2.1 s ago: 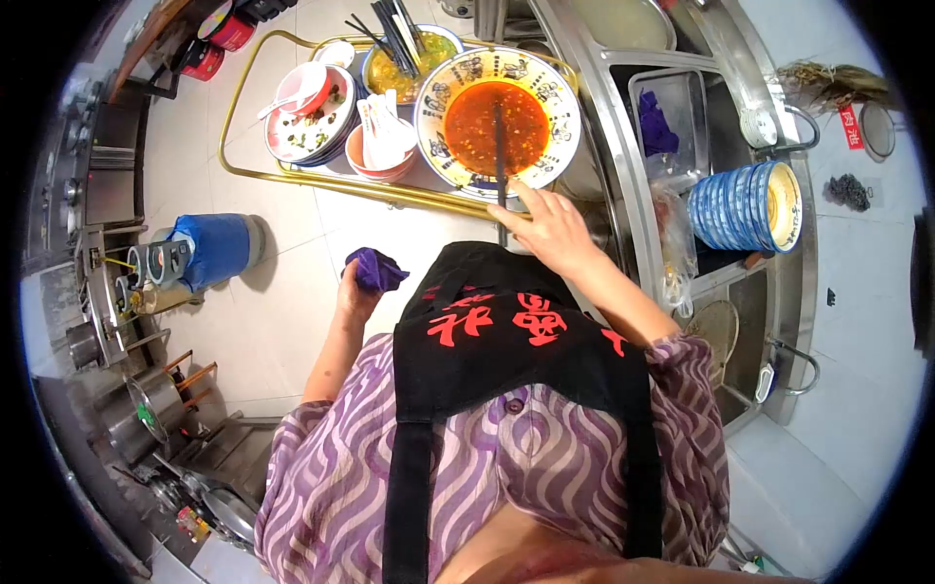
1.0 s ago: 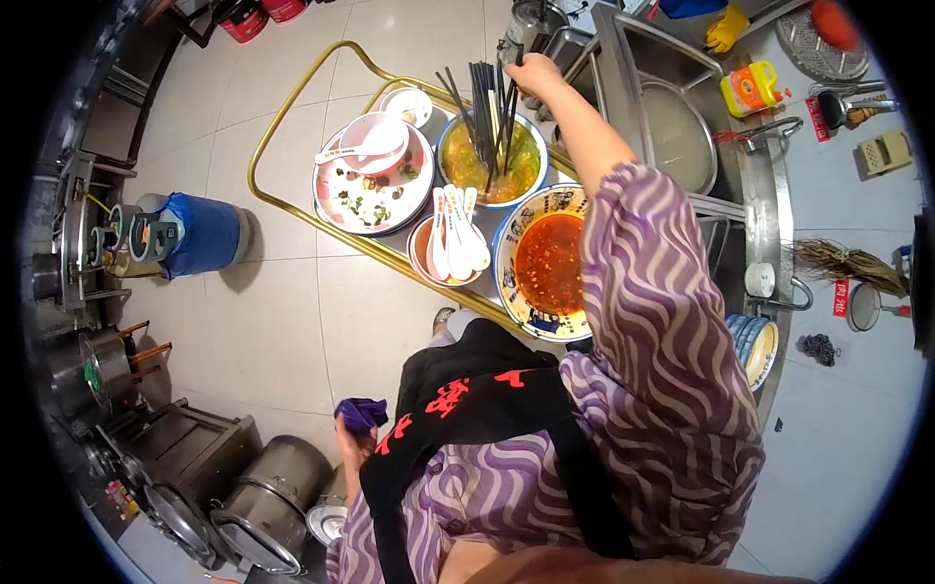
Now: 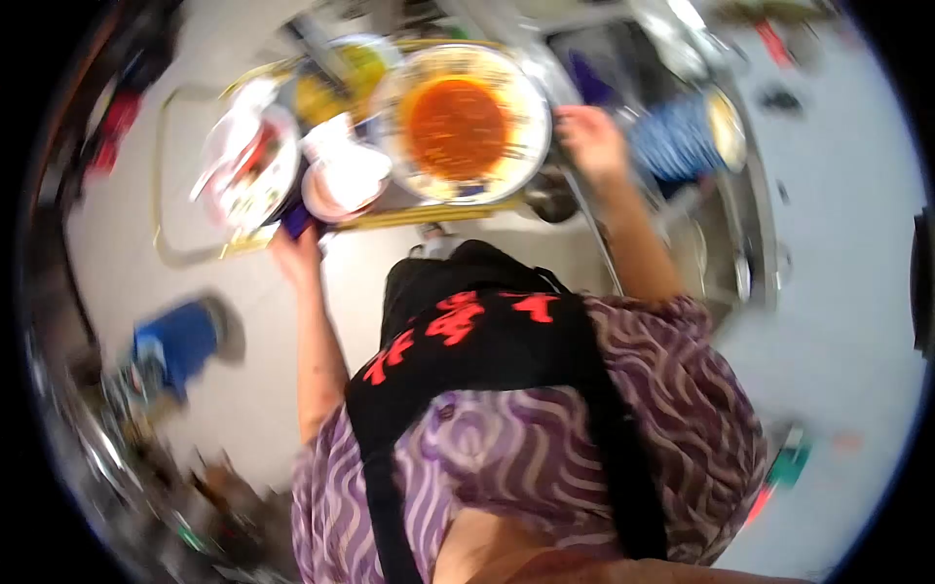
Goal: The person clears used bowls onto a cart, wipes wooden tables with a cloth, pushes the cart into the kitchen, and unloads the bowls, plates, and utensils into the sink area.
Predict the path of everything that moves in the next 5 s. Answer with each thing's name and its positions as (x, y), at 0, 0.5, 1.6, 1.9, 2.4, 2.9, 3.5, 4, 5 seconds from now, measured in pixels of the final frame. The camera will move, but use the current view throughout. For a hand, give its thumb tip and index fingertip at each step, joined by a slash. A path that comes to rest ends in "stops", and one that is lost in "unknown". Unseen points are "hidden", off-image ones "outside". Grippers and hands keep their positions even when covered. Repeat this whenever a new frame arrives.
purple cleaning cloth: (297, 220) (281, 200) (321, 206) stops
large bowl with black figure pattern: (459, 126) (459, 126) (433, 112) (476, 92) (662, 158) (702, 256) (706, 311) (701, 318) (686, 293)
wire strainer with wooden handle: (690, 237) (690, 237) (690, 237) (690, 237) (690, 237) (690, 237) (656, 224) (640, 220) (683, 247)
left hand: (305, 223)/(292, 220) (262, 185)/(247, 192) (353, 187)/(350, 169) (352, 166)/(337, 136) (536, 145)/(534, 107) (617, 184)/(609, 165) (630, 244)/(628, 235) (626, 247)/(619, 240) (623, 241)/(621, 234)
right hand: (567, 120)/(559, 111) (514, 175)/(505, 171) (474, 103)/(473, 102) (497, 105)/(491, 107) (622, 199)/(610, 180) (677, 295)/(674, 287) (681, 359)/(679, 353) (676, 367)/(673, 361) (671, 333)/(669, 329)

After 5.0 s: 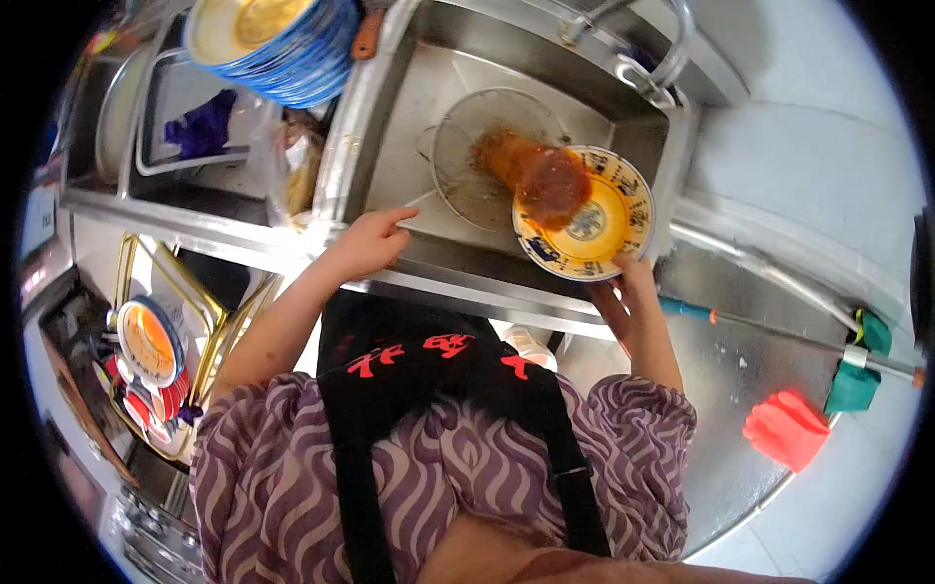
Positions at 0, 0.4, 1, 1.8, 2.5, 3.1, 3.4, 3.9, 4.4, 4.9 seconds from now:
large bowl with black figure pattern: (583, 213) (620, 203) (653, 236) (343, 182) (328, 201) (329, 233) (312, 218) (280, 189) (235, 106) (272, 92)
rectangular metal tray holding a purple rag: (202, 117) (202, 117) (264, 101) (113, 180) (121, 153) stops
small white bowl: hidden hidden hidden (229, 69) (229, 69) (255, 73) (234, 104) (228, 136) (263, 182) hidden
small round metal dish: hidden hidden hidden (211, 136) (211, 136) (211, 136) (211, 136) (214, 101) hidden hidden
left hand: (403, 239)/(417, 214) (259, 246)/(264, 222) (247, 143)/(256, 149) (104, 227)/(107, 216) (211, 143)/(216, 134) (239, 98)/(238, 98) (214, 128)/(215, 125) (212, 147)/(210, 135) (256, 157)/(258, 149) (244, 211)/(242, 178)
right hand: (615, 255)/(616, 245) (654, 228)/(662, 205) (656, 318)/(657, 289) (395, 220)/(395, 202) (368, 226)/(368, 224) (362, 255)/(366, 248) (349, 242)/(349, 236) (316, 214)/(317, 208) (273, 135)/(274, 137) (301, 113)/(302, 123)

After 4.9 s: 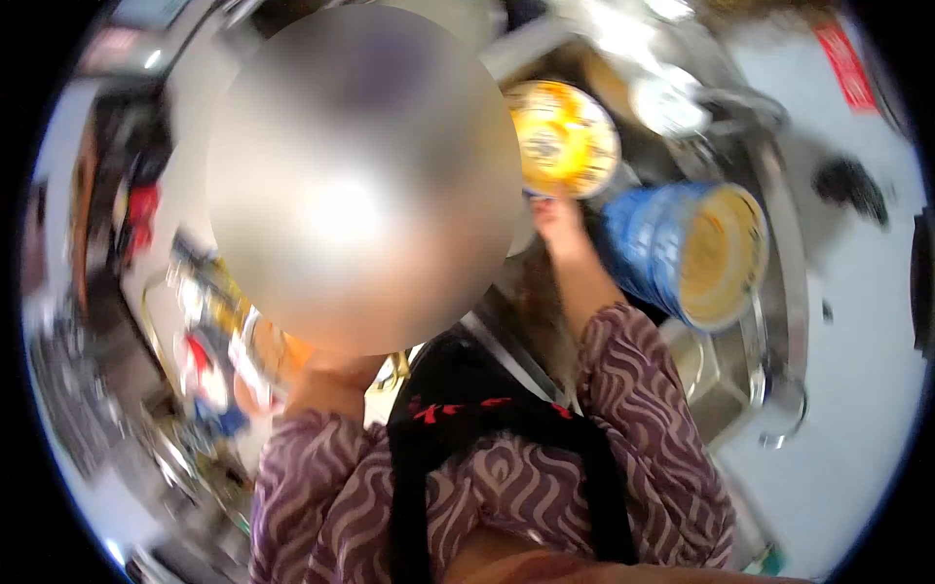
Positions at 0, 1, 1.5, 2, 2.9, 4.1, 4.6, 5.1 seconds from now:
bundle of black chopsticks: (202, 266) (202, 266) (222, 254) (196, 331) (250, 251) (583, 297) (579, 312) (632, 304)
left hand: (476, 235)/(496, 206) (297, 372)/(283, 368) (258, 392)/(244, 388) (257, 380)/(246, 375) (225, 346)/(226, 338) (355, 329)/(380, 325) (383, 344)/(404, 338) (439, 398)/(450, 389)
right hand: (559, 178)/(548, 181) (305, 192)/(328, 125) (293, 192)/(296, 146) (252, 187)/(258, 166) (336, 125)/(335, 128) (573, 273)/(572, 257) (591, 291)/(583, 286) (655, 296)/(651, 280)

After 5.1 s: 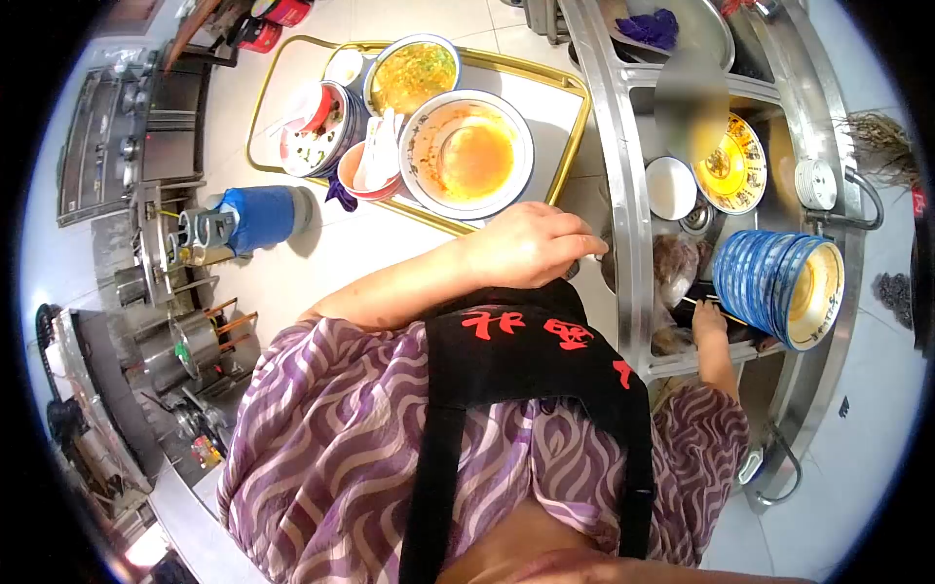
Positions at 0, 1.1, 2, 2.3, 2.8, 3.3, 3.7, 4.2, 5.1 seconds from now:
white bowl with black lettering: (466, 153) (470, 141) (554, 119) (683, 218) (702, 422) (709, 244) (714, 151) (710, 134) hidden
short stack of blue-and-white bowls: hidden hidden (448, 62) (448, 62) (448, 62) (448, 62) (452, 147) (432, 144) (711, 134)
left hand: (570, 259)/(600, 247) (442, 197)/(437, 173) (469, 124)/(483, 92) (613, 162)/(625, 133) (628, 267)/(641, 257) (466, 194)/(473, 193) (421, 190)/(422, 177) (405, 190)/(413, 180) (673, 127)/(671, 125)
right hand: (701, 316)/(701, 302) (542, 137)/(554, 132) (593, 153)/(608, 130) (657, 255)/(671, 235) (665, 415)/(671, 393) (692, 292)/(698, 283) (708, 180)/(709, 177) (700, 166)/(691, 170) (659, 235)/(657, 226)

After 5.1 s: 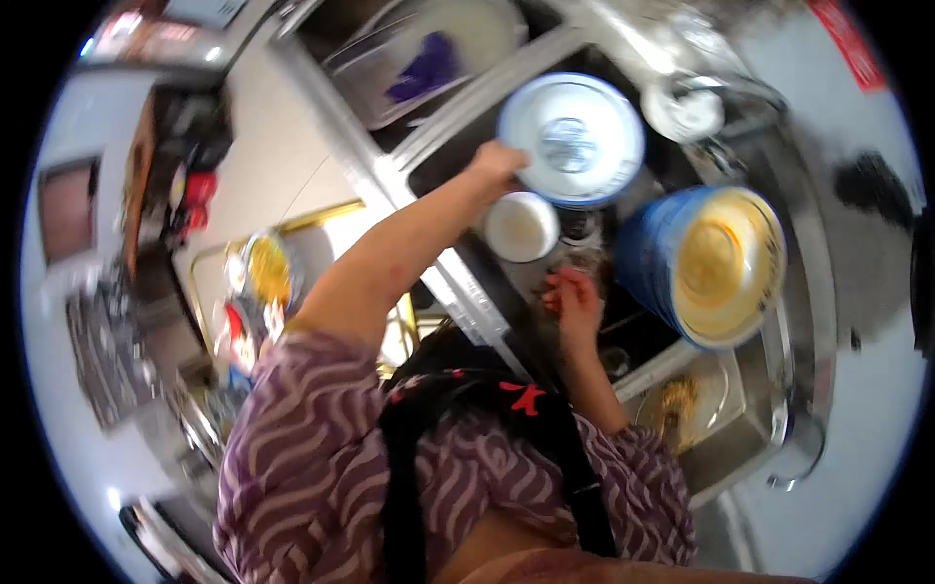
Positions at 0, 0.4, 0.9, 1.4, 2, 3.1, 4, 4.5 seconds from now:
short stack of blue-and-white bowls: (571, 139) (613, 157) (585, 109) stops
blue-rimmed soup bowl: (270, 270) (270, 270) (270, 270) (290, 294) (297, 282) (487, 344) (691, 358) (696, 346)
left hand: (529, 159)/(532, 153) (579, 164)/(569, 156) (443, 253)/(433, 219) (339, 363)/(312, 345) (339, 365)/(315, 340) (274, 301)/(263, 274) (295, 235)/(276, 211) (289, 229)/(271, 205)
right hand: (566, 280)/(562, 271) (610, 296)/(608, 286) (535, 272)/(529, 253) (370, 253)/(379, 231) (386, 253)/(389, 247) (525, 316)/(528, 292) (639, 338)/(633, 327) (638, 327)/(638, 304)

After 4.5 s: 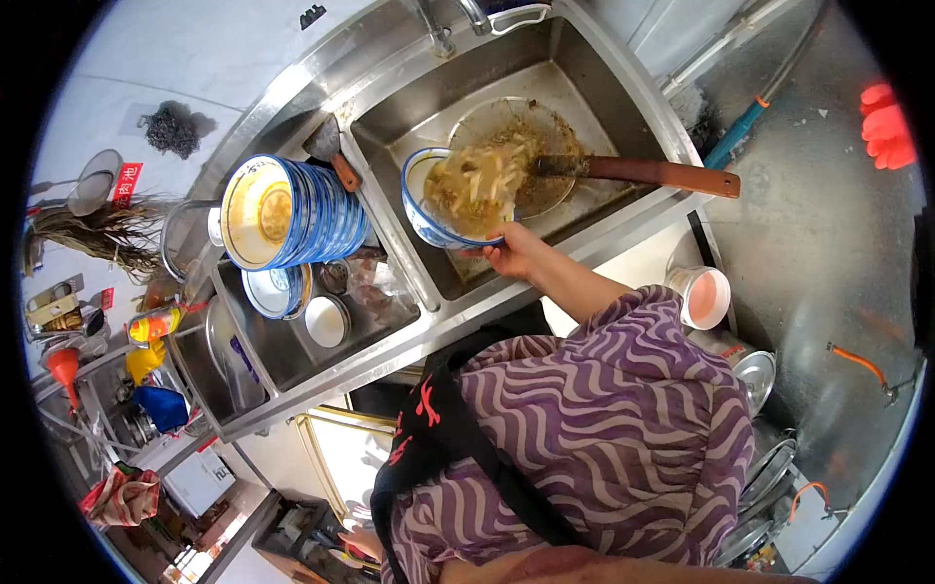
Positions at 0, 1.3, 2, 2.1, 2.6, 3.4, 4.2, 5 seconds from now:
blue-rimmed soup bowl: (457, 197) (372, 381) (332, 210) (336, 196) (310, 368) stops
bunch of soup spoons: (432, 519) (432, 519) (432, 519) (432, 519) (432, 519) (444, 494) (351, 468) (375, 375)
small red-and-white bowl: (416, 553) (416, 553) (416, 553) (416, 553) (416, 553) (416, 553) (416, 553) (428, 520)
left hand: (373, 488)/(356, 492) (433, 533)/(418, 539) (520, 522)/(514, 528) (522, 519)/(517, 524) (488, 526)/(491, 526) (449, 543)/(434, 545) (385, 454)/(382, 445) (446, 525)/(448, 522)
right hand: (486, 235)/(469, 232) (454, 286)/(445, 276) (366, 164)/(372, 167) (372, 153)/(378, 157) (359, 296)/(351, 289) (439, 463)/(437, 460) (372, 460)/(373, 458) (383, 336)/(390, 343)

